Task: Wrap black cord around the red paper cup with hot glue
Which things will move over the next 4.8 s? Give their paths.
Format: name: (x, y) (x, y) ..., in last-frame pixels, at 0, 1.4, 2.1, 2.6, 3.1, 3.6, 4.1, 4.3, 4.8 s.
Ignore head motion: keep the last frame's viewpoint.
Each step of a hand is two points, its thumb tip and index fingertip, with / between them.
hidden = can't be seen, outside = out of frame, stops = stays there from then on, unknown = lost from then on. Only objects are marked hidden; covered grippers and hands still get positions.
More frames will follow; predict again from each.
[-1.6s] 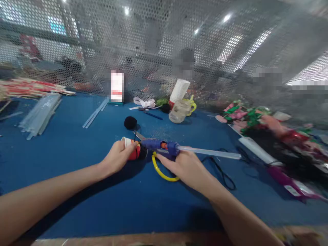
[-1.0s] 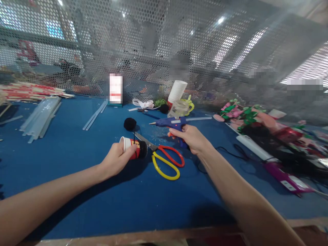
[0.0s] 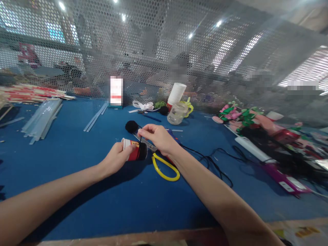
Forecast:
red paper cup: (135, 150) (141, 157) (143, 162) (144, 168) (142, 164) (142, 166) (139, 163) (140, 164) (137, 152)
ball of black cord: (132, 127) (132, 127) (132, 127) (125, 135) (133, 117) (135, 123) (133, 109) (132, 104) (132, 104)
left hand: (135, 146)/(134, 153) (142, 153)/(140, 163) (142, 165)/(135, 176) (142, 174)/(134, 183) (141, 164)/(132, 174) (141, 168)/(133, 178) (139, 166)/(131, 175) (139, 167)/(132, 177) (137, 148)/(140, 154)
right hand: (138, 131)/(139, 135) (144, 135)/(146, 141) (142, 143)/(143, 147) (123, 143)/(122, 130) (141, 117)/(141, 114) (132, 122)/(132, 118) unknown

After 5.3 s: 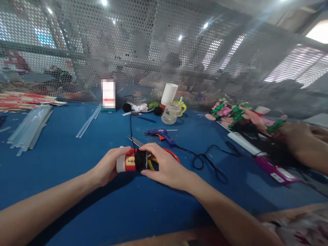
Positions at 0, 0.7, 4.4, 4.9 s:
red paper cup: (132, 161) (132, 161) (127, 152) (128, 153)
blue hot glue gun: (160, 135) (160, 135) (155, 161) (158, 158)
left hand: (133, 148)/(137, 155) (135, 156)/(135, 163) (127, 148)/(131, 153) (129, 148)/(131, 155)
right hand: (144, 172)/(140, 149) (155, 137)/(149, 137) (157, 167)/(159, 173) (158, 164)/(156, 166)

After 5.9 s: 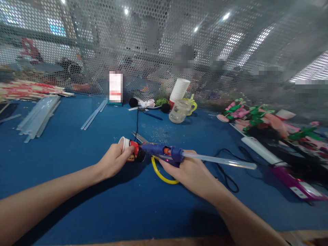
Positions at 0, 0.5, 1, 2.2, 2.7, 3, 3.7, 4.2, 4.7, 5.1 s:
red paper cup: (133, 150) (133, 150) (132, 150) (133, 151) (131, 150) (130, 149) (131, 150) (132, 151) (134, 152) (137, 158)
blue hot glue gun: (166, 152) (167, 155) (165, 160) (163, 149) (165, 157) (161, 161) (177, 129) (166, 129) (177, 133) (177, 133)
left hand: (134, 146)/(131, 158) (134, 146)/(134, 157) (132, 144)/(133, 153) (134, 148)/(131, 160) (132, 144)/(134, 151) (131, 143)/(134, 151) (130, 145)/(130, 154) (133, 153)/(127, 163) (135, 155)/(133, 164) (137, 152)/(137, 160)
right hand: (163, 159)/(164, 164) (164, 158)/(167, 167) (163, 165)/(164, 171) (160, 156)/(158, 158) (162, 162)/(161, 167) (162, 166)/(161, 172) (173, 136)/(174, 138) (165, 127)/(166, 131) (136, 131)/(138, 138) (149, 124)/(151, 132)

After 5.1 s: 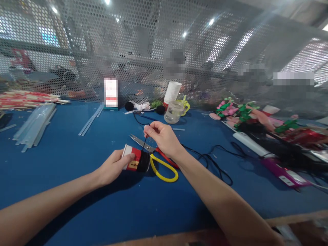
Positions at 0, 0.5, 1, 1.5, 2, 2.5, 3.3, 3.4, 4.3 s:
red paper cup: (136, 159) (137, 160) (137, 161) (137, 162) (137, 162) (137, 161) (130, 155) stops
left hand: (135, 154)/(136, 161) (136, 159)/(138, 168) (136, 160)/(134, 172) (133, 165)/(132, 177) (134, 166)/(133, 177) (134, 162)/(131, 173) (129, 143)/(133, 148) (129, 141)/(133, 148) (134, 146)/(135, 154)
right hand: (145, 127)/(147, 134) (141, 132)/(143, 140) (141, 132)/(144, 140) (137, 139)/(141, 146) (137, 142)/(141, 149) (135, 148)/(142, 153) (139, 163)/(137, 145) (139, 165)/(137, 145) (155, 135)/(156, 129)

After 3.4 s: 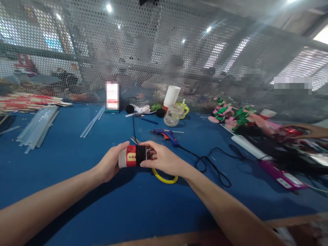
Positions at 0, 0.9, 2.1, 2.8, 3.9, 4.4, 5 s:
blue hot glue gun: (167, 136) (167, 136) (169, 146) (159, 160) (157, 166) (160, 158) (162, 158)
left hand: (131, 143)/(134, 150) (136, 147)/(136, 156) (134, 154)/(126, 161) (132, 147)/(133, 153) (132, 146)/(132, 152) (133, 147)/(132, 154) (133, 147)/(130, 156)
right hand: (140, 166)/(138, 147) (156, 137)/(157, 132) (164, 154)/(173, 165) (159, 163)/(163, 169) (160, 169)/(162, 173) (161, 162)/(163, 167) (162, 163)/(164, 167)

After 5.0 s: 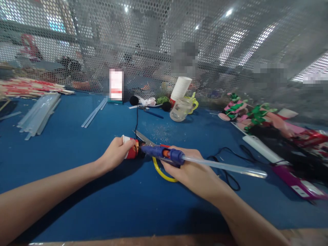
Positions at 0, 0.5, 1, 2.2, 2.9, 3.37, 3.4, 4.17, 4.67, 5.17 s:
red paper cup: (133, 148) (134, 149) (132, 147) (134, 149) (132, 147) (134, 148) (134, 148) (134, 148) (142, 161) (140, 160)
blue hot glue gun: (166, 154) (167, 149) (164, 158) (167, 146) (162, 161) (181, 128) (184, 124) (177, 129) (182, 132) (182, 132)
left hand: (135, 141)/(130, 150) (137, 143)/(129, 152) (135, 141)/(133, 147) (136, 143)/(128, 151) (134, 140)/(133, 146) (134, 140)/(130, 149) (134, 141)/(130, 149) (135, 142)/(129, 150) (143, 162)/(136, 173) (142, 152)/(141, 157)
right hand: (166, 160)/(168, 165) (166, 155)/(164, 159) (164, 161)/(167, 167) (166, 154)/(164, 158) (164, 163)/(166, 169) (175, 137)/(178, 139) (177, 133)/(180, 134) (180, 128)/(181, 132) (142, 149)/(138, 150) (158, 135)/(158, 141)

